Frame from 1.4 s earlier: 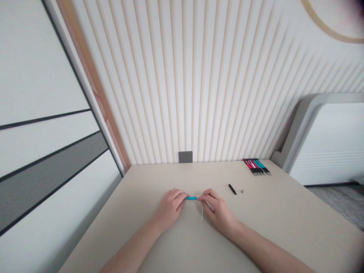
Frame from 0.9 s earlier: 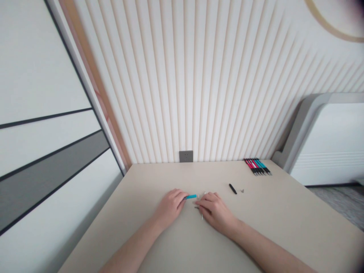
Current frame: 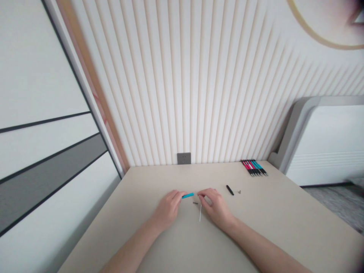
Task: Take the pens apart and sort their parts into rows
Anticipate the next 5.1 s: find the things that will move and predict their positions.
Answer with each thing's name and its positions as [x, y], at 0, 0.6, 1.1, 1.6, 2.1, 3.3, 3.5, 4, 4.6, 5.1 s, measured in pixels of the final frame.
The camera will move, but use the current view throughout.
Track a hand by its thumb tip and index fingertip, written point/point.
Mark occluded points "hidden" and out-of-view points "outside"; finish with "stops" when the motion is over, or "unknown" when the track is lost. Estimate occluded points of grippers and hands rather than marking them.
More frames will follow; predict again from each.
turquoise pen barrel: [188, 196] [191, 198] [191, 200] [180, 185] [187, 195] [189, 199] [188, 197] [190, 200] [187, 196] [185, 197]
white pen refill: [200, 213] [200, 213] [200, 213] [200, 213] [200, 213] [200, 197] [200, 196] [200, 201] [199, 197] [195, 196]
left hand: [180, 200]/[188, 197] [184, 201]/[188, 199] [185, 202]/[189, 201] [179, 192]/[180, 189] [181, 199]/[184, 196] [183, 201]/[185, 200] [182, 200]/[184, 199] [184, 202]/[186, 202] [182, 199]/[184, 198] [180, 199]/[181, 200]
right hand: [201, 197]/[197, 197] [200, 199]/[196, 198] [197, 203]/[195, 199] [198, 193]/[193, 190] [203, 209]/[194, 208] [206, 198]/[203, 200] [206, 197]/[203, 200] [205, 203]/[196, 197] [204, 196]/[202, 199] [200, 195]/[199, 198]

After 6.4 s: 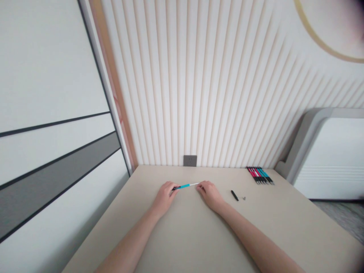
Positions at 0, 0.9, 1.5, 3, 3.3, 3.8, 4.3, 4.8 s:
turquoise pen barrel: [182, 187] [192, 196] [193, 198] [195, 201] [193, 198] stops
white pen refill: [193, 184] [204, 197] [205, 199] [205, 201] [204, 198] stops
small metal spring: [200, 187] [217, 195] [215, 197] [211, 199] [211, 196] [210, 196] [209, 193] hidden
black pen grip section: [234, 196] [234, 196] [234, 196] [234, 196] [233, 190] [225, 190] [216, 192] [212, 194]
left hand: [179, 190]/[180, 189] [187, 199]/[189, 198] [188, 200]/[190, 199] [189, 203]/[191, 202] [189, 201]/[190, 200] stops
right hand: [199, 188]/[198, 191] [216, 199]/[213, 192] [215, 201]/[210, 195] [214, 197]/[209, 191] [233, 191]/[231, 189] [224, 188]/[221, 183] [220, 191]/[220, 190] [216, 195]/[216, 194]

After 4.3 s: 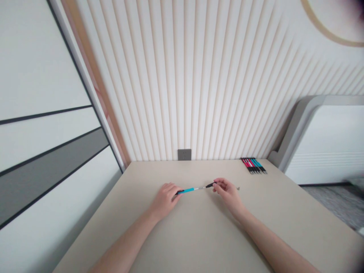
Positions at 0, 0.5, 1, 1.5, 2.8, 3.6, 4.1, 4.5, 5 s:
black pen grip section: [210, 185] [206, 188] [202, 193] [202, 192] [203, 195] [203, 193] stops
silver cone pen tip: [238, 188] [238, 188] [238, 188] [238, 188] [238, 188] [238, 188] [236, 188] [235, 188] [213, 189]
right hand: [214, 184]/[214, 182] [210, 188]/[210, 187] [206, 193]/[206, 196] [207, 195]/[204, 190] [207, 195]/[206, 202] [207, 195]/[205, 195] [221, 182]/[220, 185] [236, 187]/[237, 192] [213, 190]/[211, 190]

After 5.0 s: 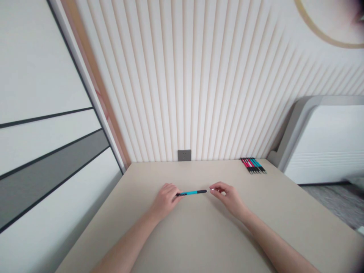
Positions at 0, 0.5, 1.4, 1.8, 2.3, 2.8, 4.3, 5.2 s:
black pen grip section: [202, 192] [202, 193] [202, 192] [203, 195] [202, 196] [203, 196] [191, 206] [186, 216]
silver cone pen tip: [212, 190] [209, 192] [209, 192] [209, 194] [208, 196] [209, 195] hidden [185, 226]
left hand: [183, 197]/[181, 196] [183, 198]/[181, 197] [183, 197]/[181, 198] [183, 198]/[181, 198] [183, 199]/[182, 198] [184, 199]/[182, 198] [191, 194]/[184, 175] [191, 199]/[188, 182]
right hand: [212, 190]/[210, 190] [209, 194]/[208, 194] [210, 196]/[207, 190] [210, 192]/[208, 199] [209, 195]/[209, 205] [209, 196]/[208, 200] [193, 213]/[200, 223] [203, 204]/[204, 213]

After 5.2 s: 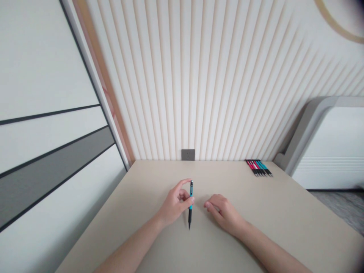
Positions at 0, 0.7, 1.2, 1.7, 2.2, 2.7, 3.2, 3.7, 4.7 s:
turquoise pen barrel: [191, 195] [190, 194] [191, 196] [192, 190] [238, 164] [246, 164] stops
black pen grip section: [190, 216] [190, 214] [191, 216] [195, 210] [243, 174] hidden hidden hidden hidden
silver cone pen tip: [189, 227] [190, 223] [190, 226] [196, 221] hidden hidden hidden hidden hidden
left hand: [194, 199]/[192, 181] [194, 197]/[191, 182] [194, 199]/[191, 183] [194, 195]/[187, 176] [193, 198]/[196, 197] [193, 203]/[198, 199] [194, 202]/[198, 199] [191, 199]/[195, 197] [162, 195]/[165, 193]
right hand: [206, 204]/[208, 214] [206, 206]/[210, 216] [205, 207]/[210, 216] [196, 216]/[198, 218] [243, 175]/[242, 177] [249, 170]/[250, 173] [253, 172]/[252, 174] [247, 173]/[245, 171] [237, 196]/[231, 193]

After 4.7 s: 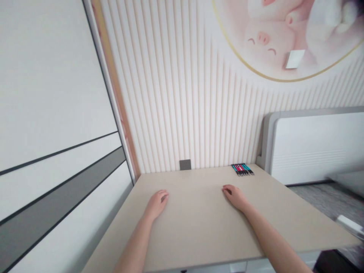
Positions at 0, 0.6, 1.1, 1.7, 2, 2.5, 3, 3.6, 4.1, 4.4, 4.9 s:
bunch of colored pens: [243, 169] [243, 169] [243, 169] [243, 169] [243, 169] [243, 169] [239, 167] [227, 170] [191, 181] stops
left hand: [168, 197]/[170, 195] [168, 195]/[170, 195] [168, 195]/[170, 195] [168, 196]/[170, 195] [169, 195]/[171, 190] [172, 184]/[175, 180] [173, 184]/[175, 182] [174, 185]/[177, 180] [193, 191]/[195, 175] [191, 187]/[191, 178] [190, 185]/[189, 178]
right hand: [226, 191]/[222, 190] [226, 191]/[223, 190] [226, 191]/[222, 190] [226, 191]/[223, 191] [225, 189]/[222, 189] [234, 173]/[242, 165] [238, 170]/[240, 167] [229, 175]/[227, 171] [196, 188]/[190, 184] [193, 187]/[185, 180] [195, 183]/[191, 178]

